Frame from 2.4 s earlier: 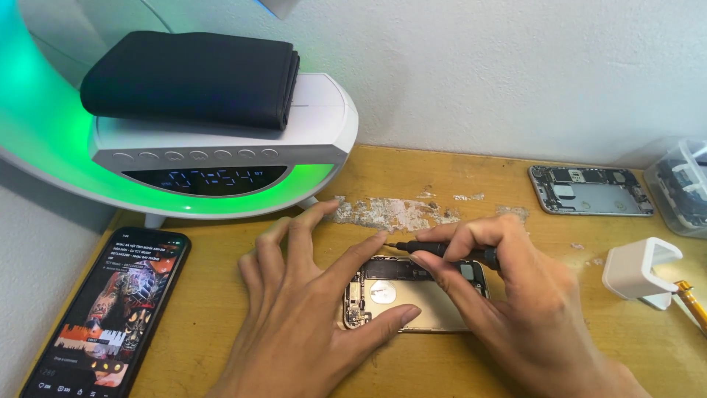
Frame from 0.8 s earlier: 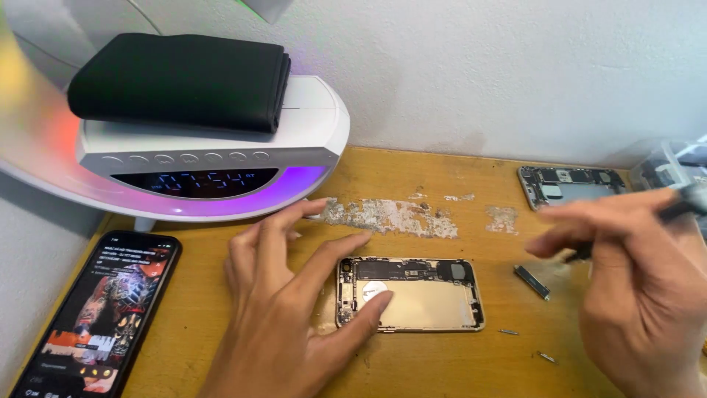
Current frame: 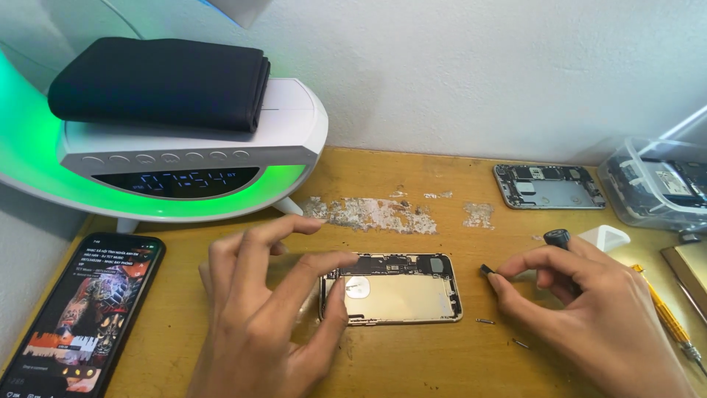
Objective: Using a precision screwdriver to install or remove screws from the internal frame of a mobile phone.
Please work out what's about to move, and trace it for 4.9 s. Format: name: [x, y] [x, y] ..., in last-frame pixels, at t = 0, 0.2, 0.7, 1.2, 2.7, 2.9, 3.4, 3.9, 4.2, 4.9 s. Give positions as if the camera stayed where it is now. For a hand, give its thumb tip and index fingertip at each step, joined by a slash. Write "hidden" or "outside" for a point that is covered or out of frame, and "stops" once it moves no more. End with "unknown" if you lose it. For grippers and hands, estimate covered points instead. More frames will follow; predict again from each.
black precision screwdriver: [567, 271] [549, 281] [514, 268] [504, 266] [504, 267] [563, 256] [539, 214] [511, 202] [517, 211] [517, 222]
small black rectangular phone module: [489, 273] [466, 282] [445, 288] stops
left hand: [340, 280]/[354, 258] [373, 314]/[382, 284] [429, 345]/[412, 289] [428, 343]/[404, 293] [427, 339]/[402, 292] [426, 345]/[403, 294] [464, 348]/[430, 286] [448, 276]/[450, 277] [443, 274]/[447, 278] [441, 281]/[449, 281]
right hand: [497, 287]/[498, 280] [473, 303]/[477, 290] [444, 301]/[464, 297] [438, 296]/[462, 298] [435, 302]/[457, 297] [513, 249]/[504, 223] [538, 211]/[568, 180] [483, 215]/[544, 151] [493, 220]/[550, 160] [493, 229]/[548, 173]

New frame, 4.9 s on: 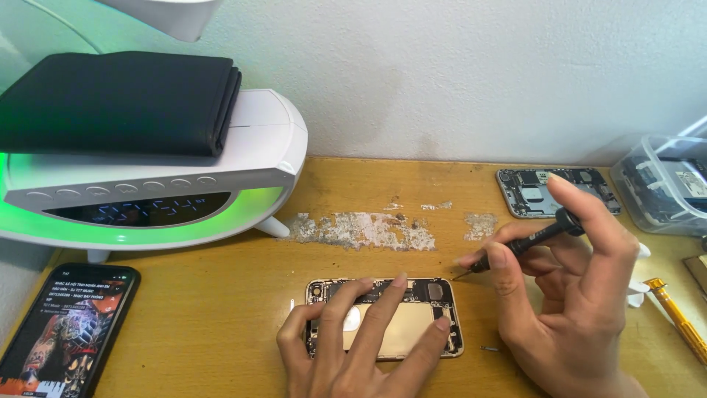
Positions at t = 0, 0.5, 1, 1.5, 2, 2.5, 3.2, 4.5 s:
black precision screwdriver: [521, 245] [533, 245] [509, 268] [506, 267] [502, 266] [499, 276] [484, 285] [505, 237]
left hand: [436, 314]/[444, 315] [438, 313]/[431, 310] [435, 310]/[420, 299] [437, 312]/[427, 309] [432, 311]/[409, 293] [432, 310]/[434, 311] outside/[436, 319] [432, 313]/[426, 311]
right hand: [494, 252]/[556, 190] [506, 241]/[581, 183] [475, 268]/[544, 210] [473, 268]/[542, 212] [469, 272]/[535, 211] [460, 279]/[529, 223] [440, 296]/[494, 252] [476, 250]/[539, 187]

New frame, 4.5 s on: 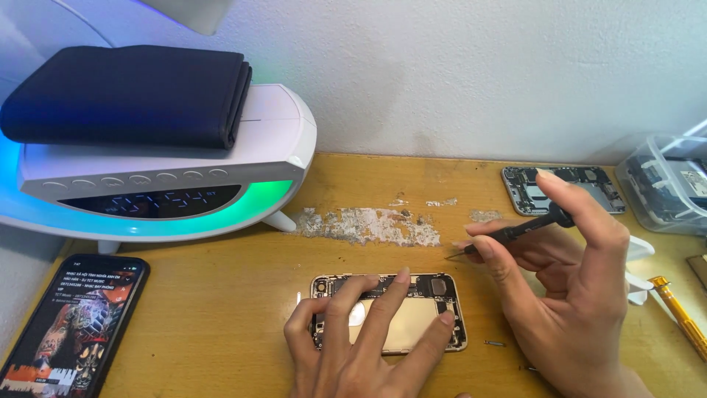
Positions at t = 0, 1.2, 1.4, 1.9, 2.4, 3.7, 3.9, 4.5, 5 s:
black precision screwdriver: [513, 233] [529, 305] [528, 306] [522, 304] [533, 302] [529, 314] [530, 314] [528, 317] [538, 336]
left hand: [438, 308]/[433, 305] [474, 383]/[445, 313] [473, 385]/[445, 314] [469, 382]/[446, 313] [469, 378]/[444, 314] [435, 345]/[428, 356] [436, 344]/[427, 355] [435, 353]/[427, 352] [442, 316]/[450, 308]
right hand: [483, 246]/[547, 184] [490, 299]/[562, 247] [487, 300]/[559, 250] [484, 302]/[545, 250] [497, 294]/[573, 237] [491, 314]/[569, 243] [491, 314]/[570, 246] [487, 316]/[567, 250] [484, 334]/[575, 280]

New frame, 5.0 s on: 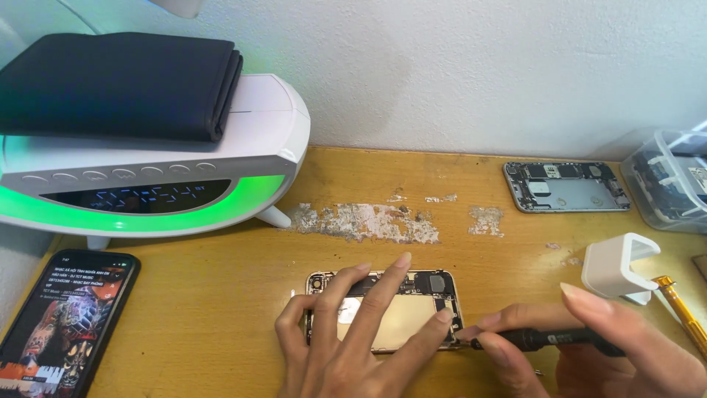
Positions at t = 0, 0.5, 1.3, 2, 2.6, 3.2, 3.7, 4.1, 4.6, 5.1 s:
black precision screwdriver: [539, 338] [532, 338] [516, 339] [503, 349] [552, 308] [539, 260] [528, 288] [515, 301] [512, 304] [529, 309]
left hand: [440, 316]/[448, 308] [443, 315]/[449, 307] [443, 316]/[448, 307] [454, 328]/[456, 311] [470, 396]/[453, 316] [459, 390]/[448, 319] [426, 337]/[408, 309] [414, 333]/[404, 339] [415, 337]/[406, 343] [427, 346]/[410, 322]
right hand: [483, 335]/[579, 281] [477, 336]/[560, 271] [461, 350]/[522, 281] [445, 339]/[519, 312] [507, 309]/[604, 252] [506, 276]/[578, 205] [505, 291]/[565, 221] [491, 307]/[548, 236] [487, 309]/[544, 239] [493, 309]/[573, 241]

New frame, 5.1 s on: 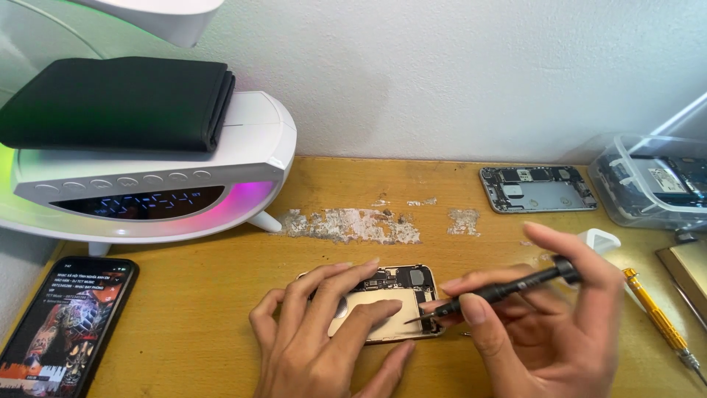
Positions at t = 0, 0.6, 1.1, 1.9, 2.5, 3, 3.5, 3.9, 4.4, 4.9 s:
black precision screwdriver: [495, 293] [499, 316] [489, 322] [456, 327] [467, 306] [687, 193] [694, 232] [633, 207] [511, 236] [470, 246]
open gold phone frame: [370, 304] [370, 304] [370, 304] [370, 304] [370, 304] [361, 318] [359, 313] [360, 291] [365, 309] [371, 296]
white plastic phone clamp: [594, 248] [594, 248] [594, 248] [594, 248] [594, 248] [594, 248] [601, 270] [540, 251] [433, 275] [386, 264]
left hand: [409, 333]/[393, 311] [408, 342]/[391, 318] [407, 343]/[395, 315] [383, 331]/[388, 320] [398, 335]/[377, 285] [313, 349]/[277, 282] [315, 359]/[296, 268] [325, 332]/[285, 287] [319, 339]/[291, 313] [328, 326]/[305, 301]
right hand: [464, 294]/[530, 232] [458, 314]/[523, 270] [439, 331]/[505, 280] [416, 326]/[443, 282] [442, 327]/[475, 242] [666, 236]/[623, 201] [612, 284]/[609, 212] [545, 276]/[568, 226] [481, 255]/[454, 278] [470, 259]/[517, 329]

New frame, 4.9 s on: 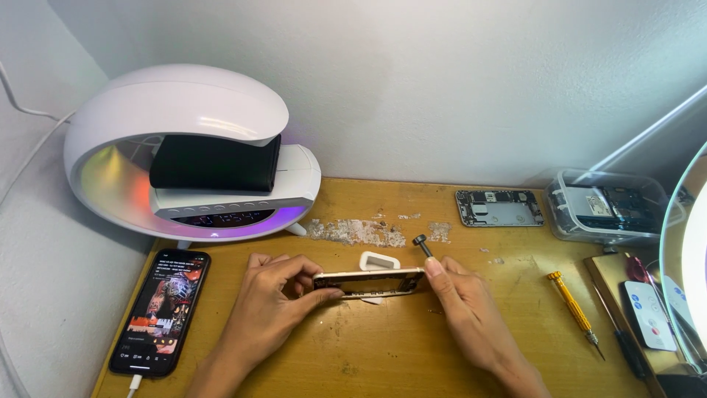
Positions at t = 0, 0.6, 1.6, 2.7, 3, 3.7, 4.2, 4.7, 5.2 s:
black precision screwdriver: [430, 256] [454, 258] [477, 314] [467, 365] [438, 300] [482, 308] [513, 322] [480, 337] [431, 317]
open gold phone frame: [368, 284] [382, 278] stops
tiny metal bracket: [434, 311] [434, 311] [422, 333] [400, 341] [393, 289] hidden hidden hidden hidden
tiny metal bracket: [458, 333] [458, 333] [458, 333] [458, 333] [458, 331] [458, 328] [458, 326] [420, 327] [377, 329]
left hand: [342, 301]/[328, 286] [343, 289]/[333, 271] [393, 329]/[396, 313] [394, 331]/[394, 341] [369, 308]/[379, 309] [369, 309]/[379, 305] [375, 313]/[385, 314] [385, 321]/[392, 316] [370, 307]/[368, 326]
right hand: [429, 265]/[454, 307] [426, 282]/[420, 280] [423, 336]/[433, 324] [405, 351]/[454, 378] [415, 301]/[401, 287] [428, 313]/[436, 300] [463, 330]/[467, 320] [428, 352]/[432, 350] [385, 320]/[386, 323]

